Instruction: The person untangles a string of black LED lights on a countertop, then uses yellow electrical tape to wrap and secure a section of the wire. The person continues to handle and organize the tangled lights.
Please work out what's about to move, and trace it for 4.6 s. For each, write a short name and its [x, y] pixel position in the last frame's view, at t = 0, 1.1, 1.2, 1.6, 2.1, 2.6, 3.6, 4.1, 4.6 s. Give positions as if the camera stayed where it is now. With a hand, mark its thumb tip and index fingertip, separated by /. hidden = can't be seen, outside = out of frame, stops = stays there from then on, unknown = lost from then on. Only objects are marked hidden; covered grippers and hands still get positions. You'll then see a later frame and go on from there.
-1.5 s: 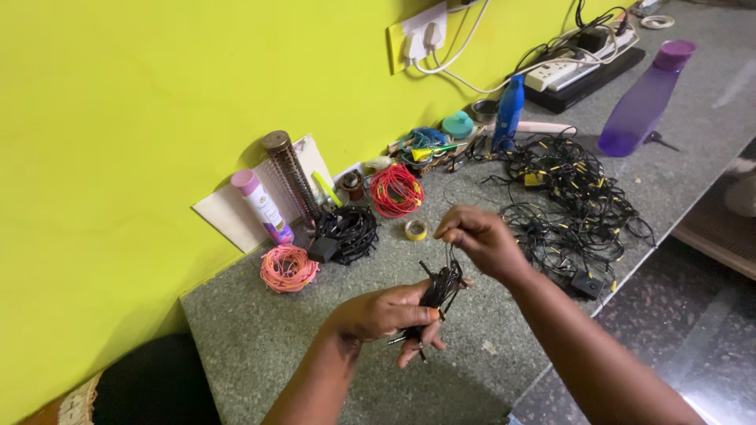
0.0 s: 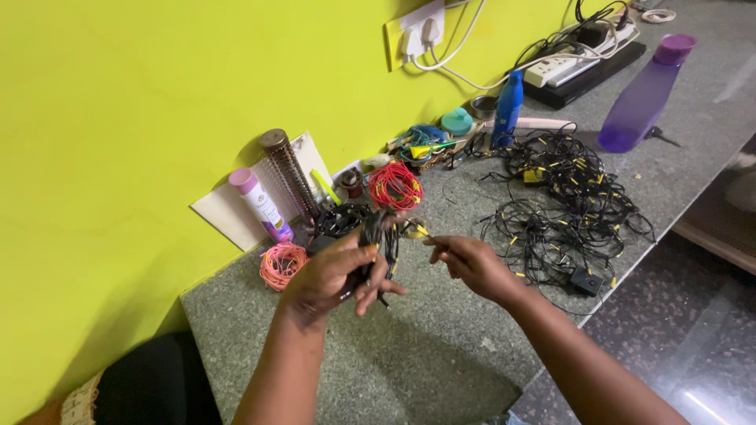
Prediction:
black LED string lights: [373, 242] [346, 191] [353, 190] [406, 226] [440, 270] [448, 286] [359, 221] [335, 189] [330, 179]
left hand: [370, 246]/[400, 218] [353, 184]/[350, 171] [376, 197]/[372, 196] [423, 246]/[407, 238] [457, 305]/[442, 301] [446, 314]/[434, 321] [340, 229]/[377, 187] [309, 189]/[340, 146] [349, 189]/[347, 178]
right hand: [439, 257]/[428, 243] [454, 316]/[436, 300] [461, 304]/[444, 292] [476, 276]/[469, 271] [464, 242]/[461, 237] [455, 245]/[447, 242] [478, 243]/[476, 232] [449, 290]/[442, 282] [451, 336]/[445, 323]

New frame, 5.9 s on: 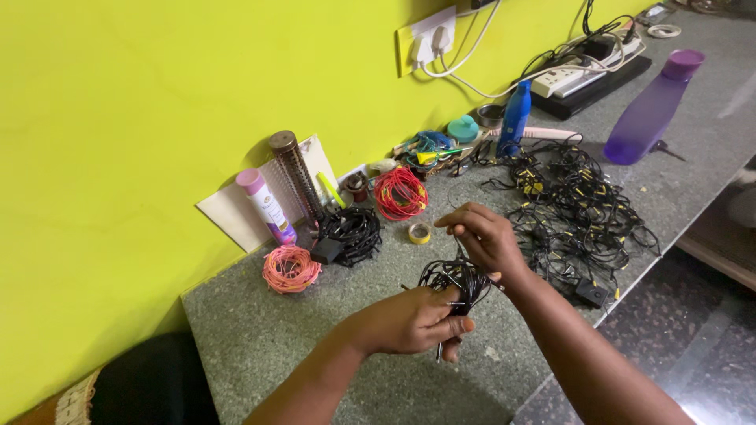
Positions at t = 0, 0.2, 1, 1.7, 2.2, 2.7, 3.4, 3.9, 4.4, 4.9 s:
black LED string lights: [456, 283] [451, 274] [367, 196] [391, 202] [441, 254] [431, 243] [356, 180] [401, 218] [440, 266] [424, 243]
left hand: [470, 326]/[459, 323] [463, 313]/[458, 316] [352, 201]/[380, 146] [414, 226]/[410, 218] [460, 294]/[441, 291] [443, 283]/[452, 280] [360, 184]/[357, 142] [430, 252]/[417, 238] [457, 305]/[434, 309] [414, 257]/[449, 218]
right hand: [452, 226]/[442, 223] [439, 247]/[431, 243] [463, 258]/[457, 238] [461, 294]/[458, 289] [473, 230]/[476, 215] [459, 241]/[449, 232] [436, 304]/[425, 287] [456, 263]/[457, 262] [469, 230]/[472, 223] [456, 244]/[444, 240]

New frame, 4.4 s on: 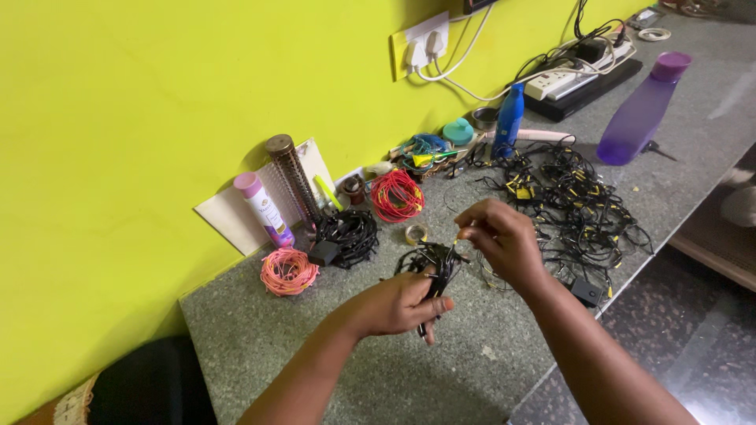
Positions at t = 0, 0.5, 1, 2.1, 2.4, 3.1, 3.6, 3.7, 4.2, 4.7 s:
black LED string lights: [432, 266] [416, 243] [374, 201] [419, 254] [419, 264] [375, 248] [427, 285] [423, 281] [363, 213] [332, 200]
left hand: [449, 304]/[427, 308] [405, 257]/[440, 218] [360, 201]/[382, 163] [439, 297]/[427, 290] [429, 296]/[419, 298] [382, 263]/[404, 223] [424, 316]/[429, 320] [422, 309]/[446, 303] [348, 222]/[382, 175] [331, 188]/[321, 155]
right hand: [461, 230]/[463, 223] [449, 245]/[438, 241] [420, 289]/[415, 278] [449, 263]/[451, 256] [449, 260]/[453, 252] [502, 241]/[496, 242] [492, 194]/[486, 193] [472, 208]/[468, 208] [443, 253]/[445, 235] [442, 287]/[440, 279]

